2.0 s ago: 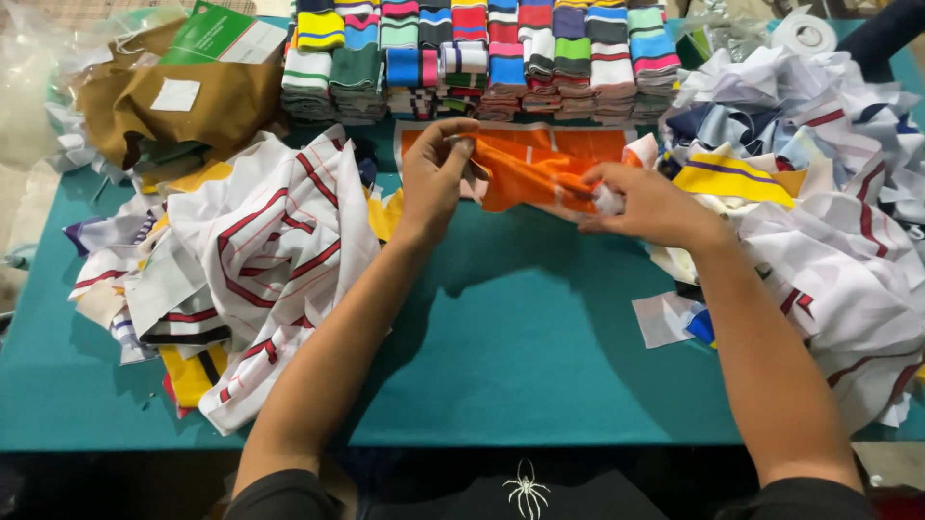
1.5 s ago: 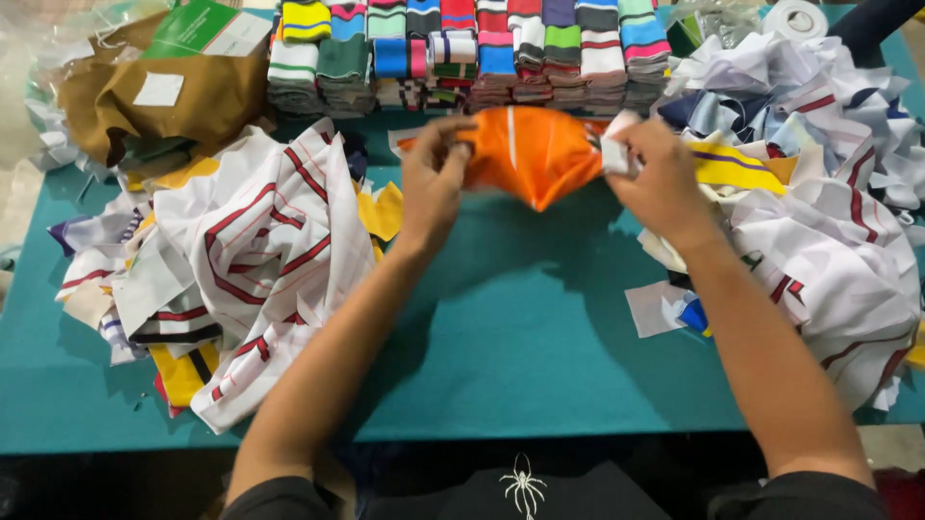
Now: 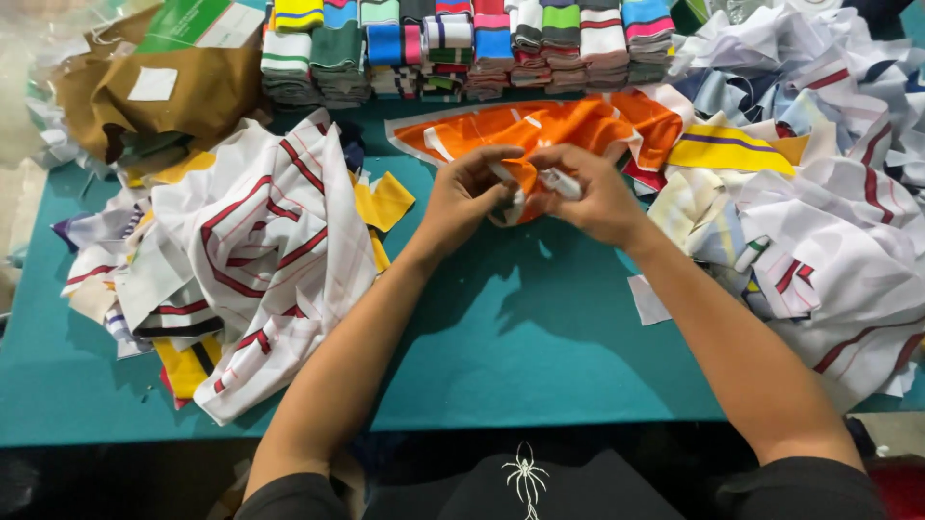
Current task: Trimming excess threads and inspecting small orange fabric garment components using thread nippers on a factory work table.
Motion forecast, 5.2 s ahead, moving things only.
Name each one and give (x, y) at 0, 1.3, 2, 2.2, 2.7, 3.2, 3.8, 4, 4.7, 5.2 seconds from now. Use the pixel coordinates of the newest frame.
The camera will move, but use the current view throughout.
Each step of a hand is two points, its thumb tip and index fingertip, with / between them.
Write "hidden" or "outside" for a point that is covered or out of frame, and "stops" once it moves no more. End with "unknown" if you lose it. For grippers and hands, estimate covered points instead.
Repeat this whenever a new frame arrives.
thread nippers with white wrapped handle: (556, 182) (542, 209) stops
left hand: (516, 183)/(523, 144) (509, 173)/(502, 121) (526, 188)/(518, 124) (525, 187)/(515, 121) (522, 188)/(515, 121) (526, 187)/(515, 121) (525, 190)/(518, 122) (525, 191)/(518, 123) (527, 198)/(531, 127) (529, 202)/(535, 129)
right hand: (529, 202)/(532, 161) (539, 174)/(538, 223) (540, 169)/(543, 222) stops

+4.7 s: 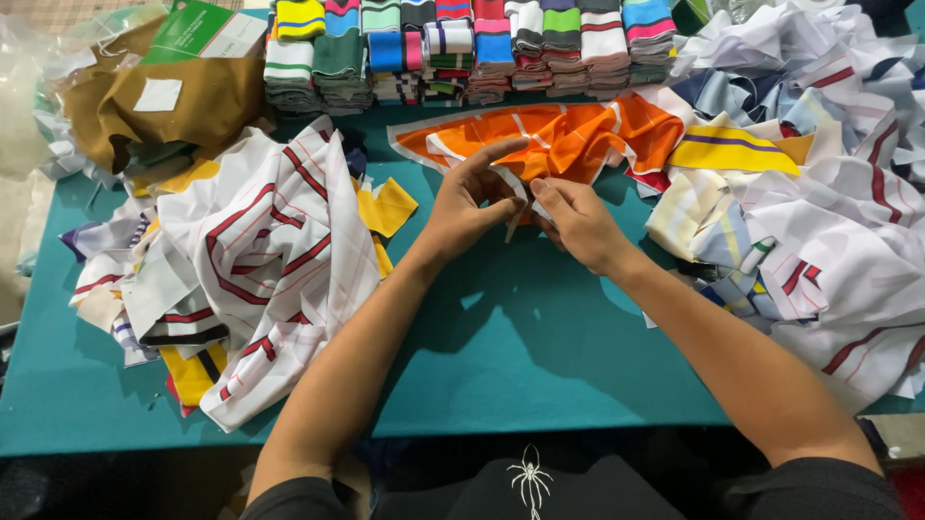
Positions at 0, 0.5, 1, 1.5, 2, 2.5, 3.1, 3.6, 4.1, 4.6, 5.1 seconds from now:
orange fabric piece with white edging: (554, 144) (554, 144) (546, 149) (537, 148) (542, 139) (540, 149) (536, 150) (537, 149) (549, 139) (541, 139) (549, 143)
thread nippers with white wrapped handle: (539, 207) (538, 209) (579, 167) (627, 123) (650, 117) (605, 143) (571, 156) (576, 151) (548, 165) (545, 164) (531, 213)
left hand: (526, 202)/(528, 132) (528, 206)/(532, 133) (514, 184)/(508, 133) (487, 163)/(499, 144) (479, 170)/(485, 129) (485, 156)/(489, 127) (509, 171)/(506, 138) (503, 173)/(497, 134) (499, 167)/(494, 133) (501, 168)/(497, 139) (501, 165)/(494, 131)
right hand: (537, 174)/(543, 222) (534, 173)/(544, 221) (549, 173)/(571, 155) (624, 132)/(629, 115) (640, 116)/(646, 119) (600, 143)/(610, 136) (561, 160)/(576, 142) (566, 151)/(574, 138) (530, 157)/(535, 158) (525, 168)/(532, 165) (535, 179)/(536, 222)

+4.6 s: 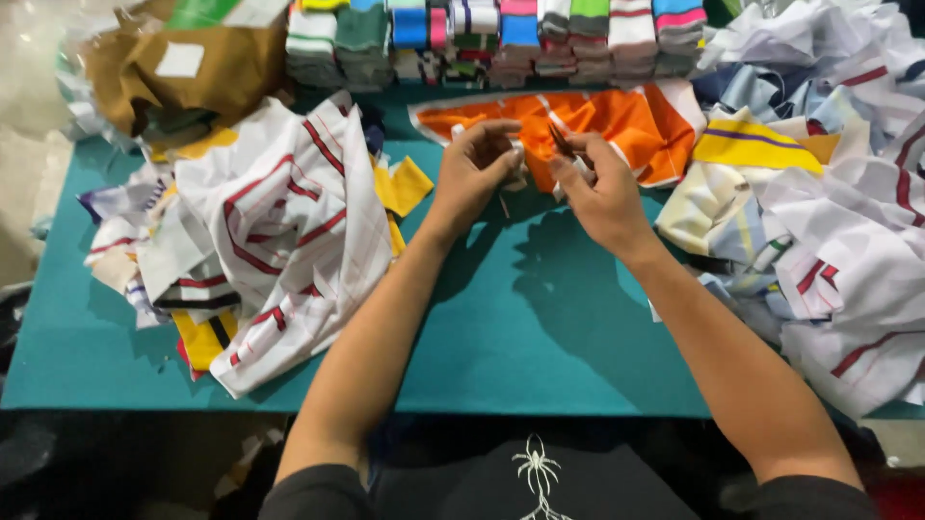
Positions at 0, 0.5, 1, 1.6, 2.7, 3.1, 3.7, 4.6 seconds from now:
orange fabric piece with white edging: (567, 127) (575, 131) (579, 131) (577, 126) (581, 125) (587, 125) stops
thread nippers with white wrapped handle: (569, 153) (551, 203) (549, 183) (552, 184) (556, 185) (559, 183) (562, 181) (564, 176)
left hand: (524, 155)/(522, 125) (524, 151)/(519, 117) (536, 160)/(541, 113) (548, 161)/(528, 105) (549, 162)/(526, 103) (553, 167)/(529, 103) (559, 172)/(537, 104) (563, 180)/(538, 103)
right hand: (549, 155)/(555, 154) (557, 168)/(555, 212) (564, 154)/(555, 204) (559, 149)/(547, 196) (565, 152)/(551, 191) (567, 149)/(543, 176) (569, 147)/(546, 179) (574, 146)/(555, 176)

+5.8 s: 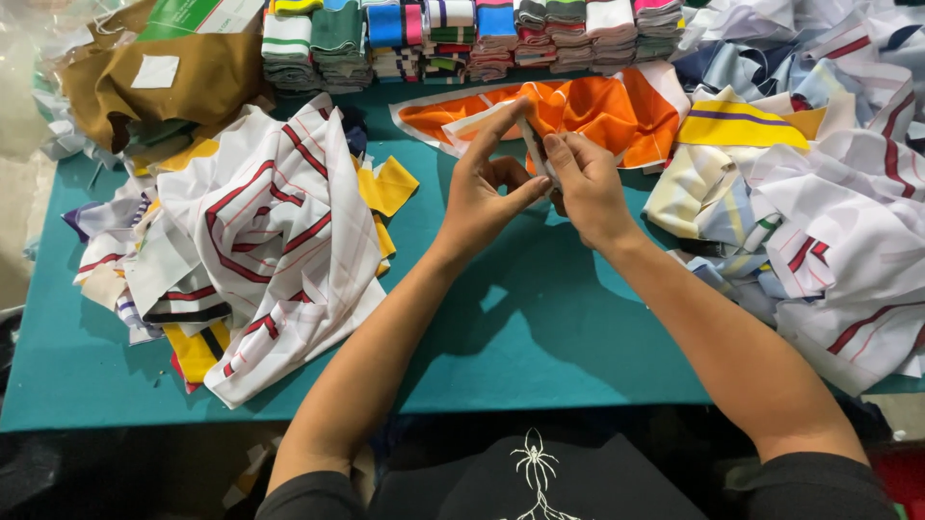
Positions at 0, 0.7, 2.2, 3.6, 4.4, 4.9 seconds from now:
orange fabric piece with white edging: (567, 113) (541, 129) (548, 137) (557, 135) (561, 133) (554, 121)
thread nippers with white wrapped handle: (548, 163) (589, 132) (610, 126) (572, 150) (562, 171) (591, 134)
left hand: (549, 179)/(521, 96) (493, 145)/(478, 107) (484, 148)/(492, 125) (493, 147)/(509, 119) (473, 132)/(483, 106) (495, 137)/(503, 109)
right hand: (551, 131)/(543, 169) (563, 149)/(592, 119) (596, 129)/(628, 69) (570, 159)/(570, 137) (544, 184)/(564, 160) (568, 129)/(578, 116)

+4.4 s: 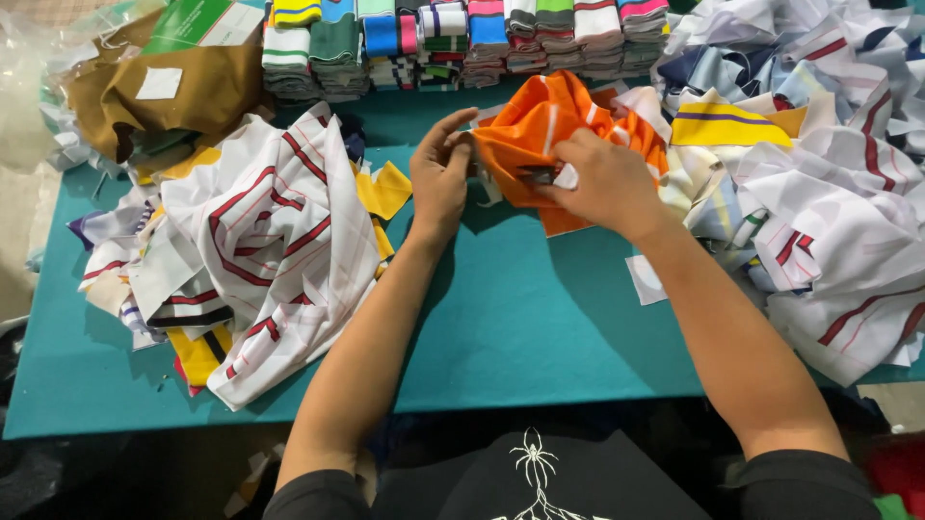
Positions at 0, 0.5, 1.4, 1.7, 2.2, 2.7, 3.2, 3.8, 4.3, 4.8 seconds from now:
orange fabric piece with white edging: (552, 137) (545, 126) (570, 131) (572, 130) (573, 129) stops
thread nippers with white wrapped handle: (555, 175) (581, 137) (539, 196) (538, 192) (537, 184) stops
left hand: (467, 137)/(475, 112) (488, 142)/(495, 114) (502, 148)/(483, 105) (509, 149)/(486, 99) (518, 159)/(493, 100) (515, 158)/(491, 102) (516, 157)/(490, 100) (525, 165)/(504, 103) stops
right hand: (538, 188)/(557, 164) (559, 133)/(568, 120) (529, 154)/(545, 207) (534, 144)/(547, 206) (538, 139)/(528, 199) (534, 155)/(516, 179) (532, 154)/(540, 193) stops

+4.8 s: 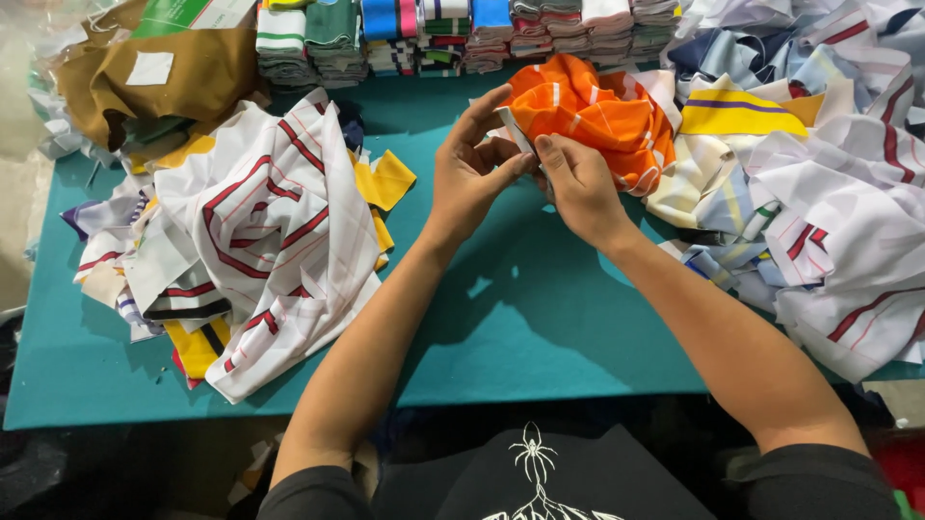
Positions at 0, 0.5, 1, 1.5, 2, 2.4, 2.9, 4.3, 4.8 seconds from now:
orange fabric piece with white edging: (585, 116) (586, 116) (583, 115) (587, 114) (569, 119) (544, 123) (541, 122) (579, 110) (579, 108)
thread nippers with white wrapped handle: (539, 168) (541, 165) (550, 162) (548, 161) (577, 166) (653, 101) (640, 110) (539, 174) (538, 189)
left hand: (531, 156)/(507, 90) (532, 156)/(507, 90) (533, 164)/(516, 90) (549, 178)/(524, 91) (494, 128)/(490, 102) (423, 106)/(408, 76) (421, 109)/(415, 85) (500, 144)/(485, 89) (510, 155)/(496, 86)
right hand: (541, 138)/(542, 180) (542, 137)/(543, 176) (549, 130)/(543, 170) (550, 131)/(552, 173) (545, 189)/(565, 169) (638, 97)/(642, 89) (626, 121)/(624, 100) (515, 165)/(516, 166) (528, 153)/(526, 190)

